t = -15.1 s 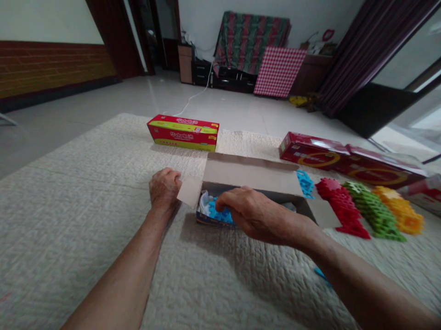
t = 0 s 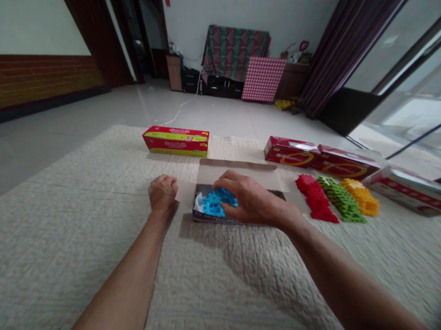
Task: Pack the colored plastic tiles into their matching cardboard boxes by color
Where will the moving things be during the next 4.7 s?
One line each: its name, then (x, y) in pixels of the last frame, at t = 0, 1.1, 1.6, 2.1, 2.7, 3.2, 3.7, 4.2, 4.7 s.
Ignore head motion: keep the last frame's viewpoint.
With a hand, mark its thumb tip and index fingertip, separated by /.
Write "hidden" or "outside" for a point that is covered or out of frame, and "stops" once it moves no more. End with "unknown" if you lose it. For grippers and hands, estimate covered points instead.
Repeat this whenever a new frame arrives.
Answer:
blue cardboard box: (238, 197) (238, 197) (238, 201) (241, 206) (243, 205) (245, 207) (246, 211) (244, 208) (244, 208)
bunch of blue triangular tiles: (223, 197) (245, 207) (240, 208) hidden hidden hidden hidden hidden hidden
right hand: (227, 204)/(215, 195) (256, 207)/(248, 197) (306, 173)/(298, 168) (308, 194)/(301, 189) (280, 199)/(281, 178) (287, 203)/(287, 181) (287, 199)/(284, 192) (282, 207)/(282, 201) (282, 208)/(282, 204)

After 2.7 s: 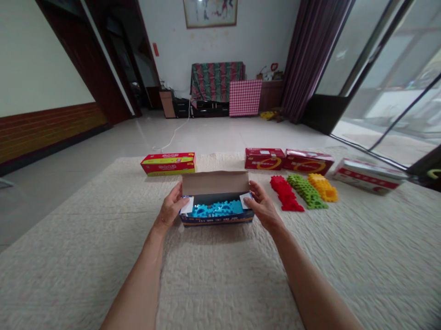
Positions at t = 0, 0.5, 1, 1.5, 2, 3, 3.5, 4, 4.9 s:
left hand: (189, 197)/(184, 181) (190, 196)/(188, 192) (178, 202)/(184, 192) (186, 203)/(189, 200) (187, 204)/(188, 200) (181, 206)/(187, 196) (183, 203)/(187, 193) (184, 208)/(186, 203) (180, 198)/(181, 195)
right hand: (244, 197)/(247, 181) (244, 198)/(248, 183) (246, 196)/(247, 191) (245, 202)/(245, 198) (246, 203)/(245, 200) (246, 204)/(245, 200) (247, 202)/(246, 199) (250, 201)/(247, 202) (237, 217)/(233, 206)

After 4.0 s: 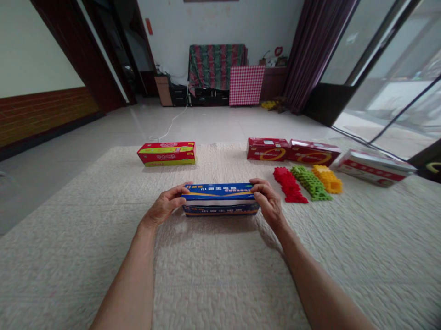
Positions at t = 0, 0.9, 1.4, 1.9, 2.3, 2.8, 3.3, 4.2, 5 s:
blue cardboard box: (220, 200) (218, 199) (215, 194) (220, 157) (221, 156) (219, 153) stops
dark red cardboard box: (268, 149) (268, 149) (268, 149) (268, 149) (268, 149) (268, 149) (268, 149) (266, 148) (233, 187)
left hand: (185, 200)/(187, 195) (181, 190)/(182, 186) (179, 184)/(181, 180) (181, 183)/(184, 181) (181, 184)/(185, 181) (182, 184)/(185, 182) (182, 185)/(183, 183) (181, 186)/(182, 183) (191, 180)/(191, 179)
right hand: (256, 193)/(252, 194) (241, 209)/(237, 198) (231, 198)/(217, 180) (228, 159)/(220, 148) (224, 170)/(220, 167) (216, 171)/(215, 162) (230, 157)/(227, 157) (266, 152)/(262, 151) (232, 198)/(228, 203)

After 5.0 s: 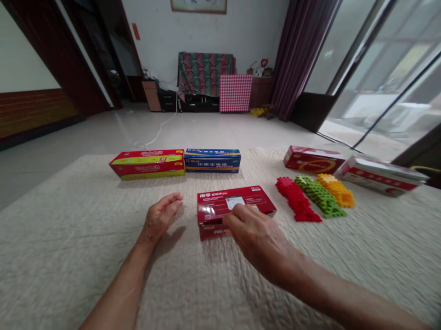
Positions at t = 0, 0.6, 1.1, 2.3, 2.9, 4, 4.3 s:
dark red cardboard box: (234, 210) (230, 213) (230, 214) (233, 210) (233, 213) (234, 206) (238, 200)
left hand: (179, 200)/(179, 196) (193, 233)/(204, 196) (202, 243)/(202, 194) (193, 211)/(192, 185) (211, 224)/(209, 192) (196, 209)/(197, 203) (204, 202)/(203, 196)
right hand: (234, 226)/(230, 234) (256, 218)/(245, 209) (259, 222)/(246, 207) (254, 182)/(257, 180) (250, 208)/(250, 196) (269, 200)/(265, 199) (272, 194)/(269, 195)

